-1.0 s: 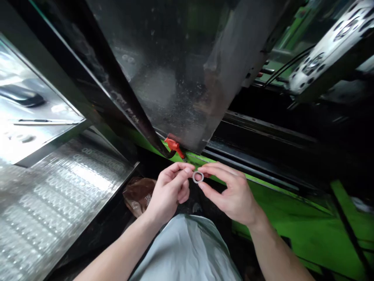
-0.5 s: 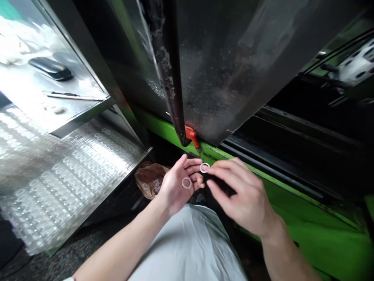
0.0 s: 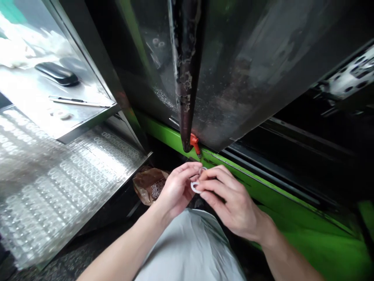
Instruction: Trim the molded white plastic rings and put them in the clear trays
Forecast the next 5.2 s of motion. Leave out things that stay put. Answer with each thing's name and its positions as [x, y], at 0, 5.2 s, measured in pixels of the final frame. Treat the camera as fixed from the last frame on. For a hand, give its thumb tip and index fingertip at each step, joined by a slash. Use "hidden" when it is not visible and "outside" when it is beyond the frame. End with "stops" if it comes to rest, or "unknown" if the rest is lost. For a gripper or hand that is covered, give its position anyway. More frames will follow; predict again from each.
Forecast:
thin pale ring: [202, 170] [320, 107]
left hand: [198, 165]/[201, 166] [327, 103]/[306, 103]
right hand: [204, 189]/[196, 189] [360, 78]/[356, 71]

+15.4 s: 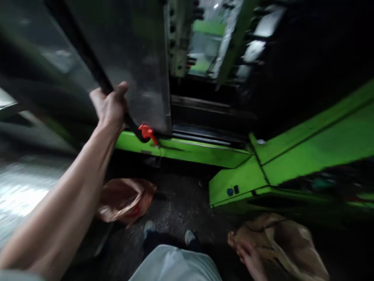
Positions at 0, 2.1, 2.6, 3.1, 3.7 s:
sliding machine door with black bar handle: [108, 66] [154, 65] stops

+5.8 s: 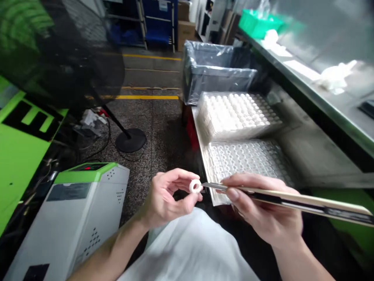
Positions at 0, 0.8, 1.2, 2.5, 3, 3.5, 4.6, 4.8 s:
utility knife with cream and black handle: [286, 201] outside outside hidden hidden outside hidden hidden
molded white plastic ring: [196, 187] [306, 215] [364, 257] [247, 107] hidden hidden hidden hidden
left hand: [197, 194]/[199, 181] [300, 218]/[316, 214] [365, 266]/[373, 258] [250, 110]/[247, 109] [248, 112]/[245, 111] outside outside outside
right hand: [225, 192]/[222, 186] [344, 230]/[342, 226] outside unknown

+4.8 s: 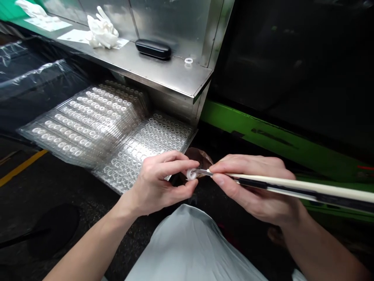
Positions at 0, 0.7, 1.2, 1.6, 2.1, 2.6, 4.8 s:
utility knife with cream and black handle: [286, 187] [258, 179] [332, 211] [284, 203] [250, 210] [299, 155] [198, 76]
molded white plastic ring: [192, 174] [233, 180] [233, 181] [197, 169] [182, 165] [170, 159] hidden
left hand: [195, 177]/[202, 166] [235, 185]/[243, 175] [236, 189]/[243, 175] [201, 170]/[198, 166] [187, 164]/[181, 165] [180, 159]/[171, 146] [97, 109]/[93, 110]
right hand: [217, 176]/[207, 176] [277, 178]/[270, 180] [288, 190]/[283, 185] [225, 178]/[225, 169] [197, 175]/[191, 166] [247, 133]/[245, 133] [210, 204]/[211, 203]

